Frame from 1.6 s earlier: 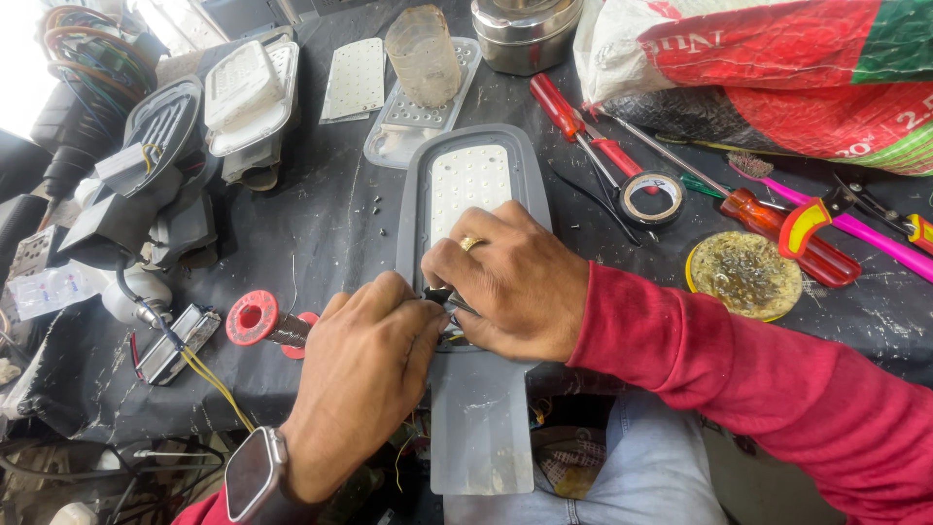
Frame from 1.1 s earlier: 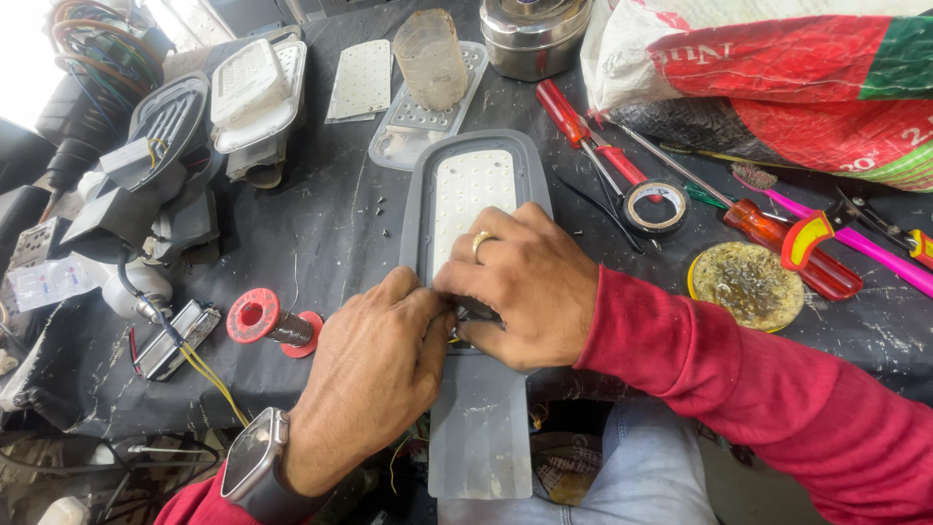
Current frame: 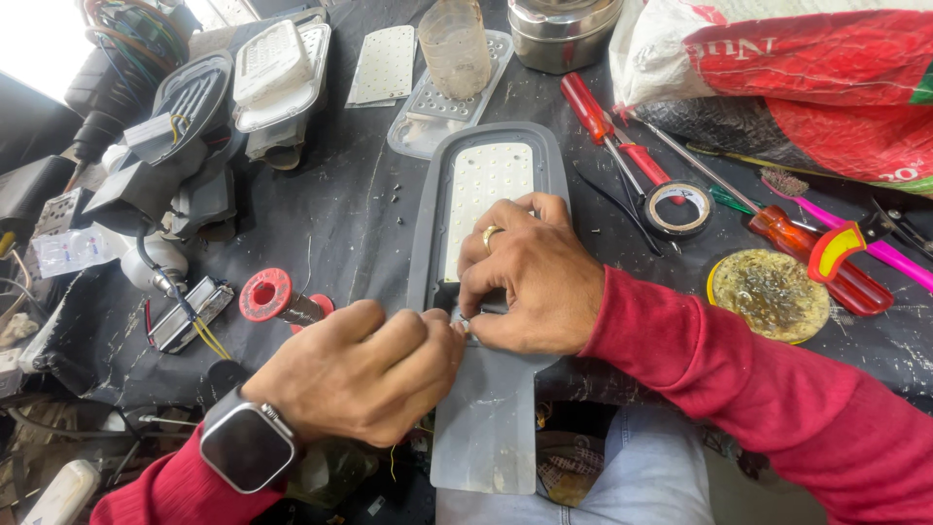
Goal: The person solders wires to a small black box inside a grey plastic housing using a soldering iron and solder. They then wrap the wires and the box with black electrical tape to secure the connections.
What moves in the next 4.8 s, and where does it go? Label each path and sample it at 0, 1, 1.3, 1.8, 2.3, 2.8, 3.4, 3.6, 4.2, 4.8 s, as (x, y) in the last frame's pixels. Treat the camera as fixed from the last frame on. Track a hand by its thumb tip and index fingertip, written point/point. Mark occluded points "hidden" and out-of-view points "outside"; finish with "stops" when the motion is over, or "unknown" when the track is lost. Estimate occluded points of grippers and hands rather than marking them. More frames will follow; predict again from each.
left hand: (431, 349)/(444, 323) (448, 331)/(429, 361) (442, 326)/(431, 316) (437, 355)/(458, 329) (440, 364)/(455, 333) (457, 344)/(446, 332) (455, 338)/(434, 322) (426, 368)/(445, 332) (449, 355)/(439, 335) (455, 317)/(444, 318)
right hand: (476, 327)/(478, 322) (474, 345)/(474, 329) (482, 341)/(482, 330) (478, 340)/(481, 327) (481, 337)/(484, 329) (480, 340)/(482, 319) (482, 341)/(487, 325) (484, 339)/(489, 329) (482, 343)/(485, 310) (488, 337)/(488, 322)

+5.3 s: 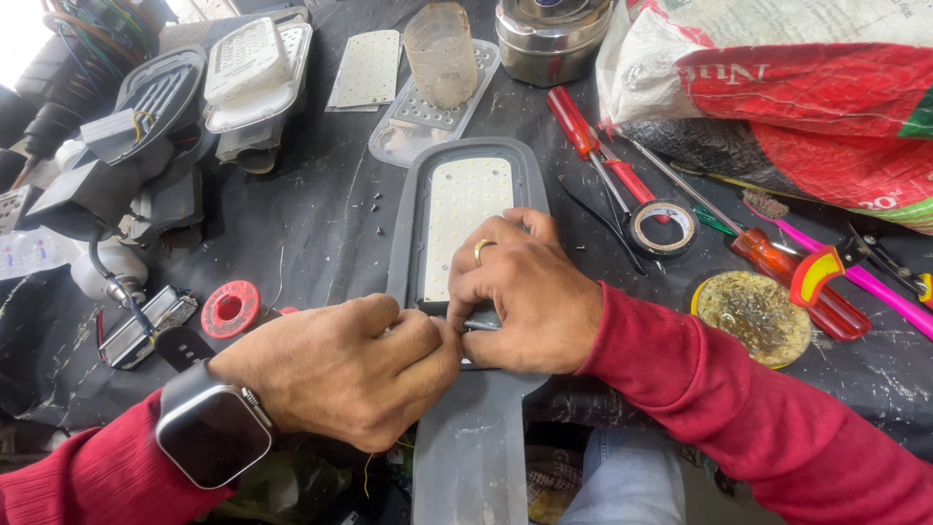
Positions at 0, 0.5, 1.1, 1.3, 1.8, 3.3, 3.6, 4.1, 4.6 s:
small black box with wires: hidden hidden hidden hidden hidden (483, 310) (485, 305) (487, 306) (474, 293)
left hand: (410, 376)/(433, 337) (437, 331)/(419, 351) (407, 368)/(425, 337) (414, 360)/(421, 333) (434, 339)/(423, 353) (422, 340)/(414, 322) (407, 366)/(415, 344) (436, 354)/(432, 327) (421, 343)/(388, 356)
right hand: (464, 347)/(466, 333) (462, 351)/(461, 330) (465, 349)/(462, 335) (462, 350)/(461, 334) (462, 354)/(463, 329) (464, 352)/(462, 328) (462, 349)/(463, 321) (463, 349)/(457, 312) (459, 346)/(440, 260)

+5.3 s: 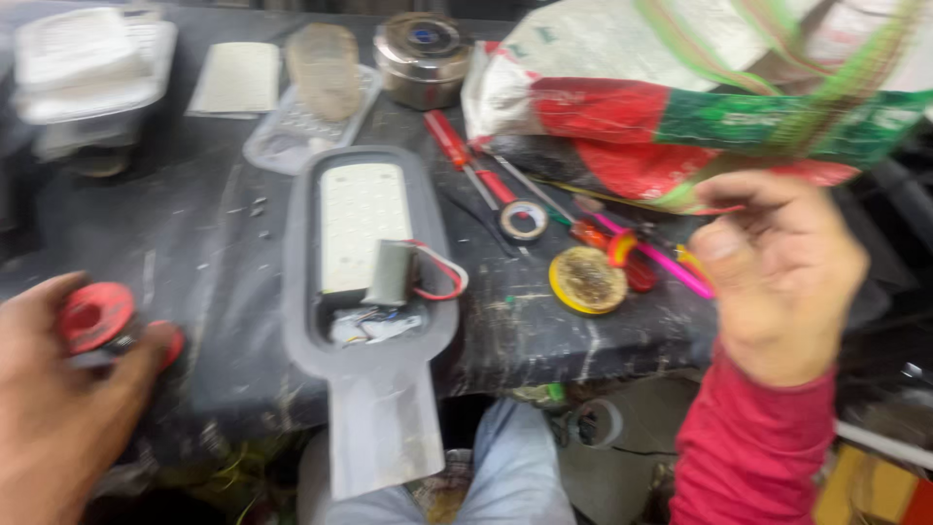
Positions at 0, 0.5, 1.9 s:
red solder wire spool: (117, 330) hidden (517, 382)
yellow flux tin: (588, 280) (588, 280) (582, 355)
right hand: (695, 238)/(710, 200) (556, 309)/(651, 263) (535, 393)/(658, 348)

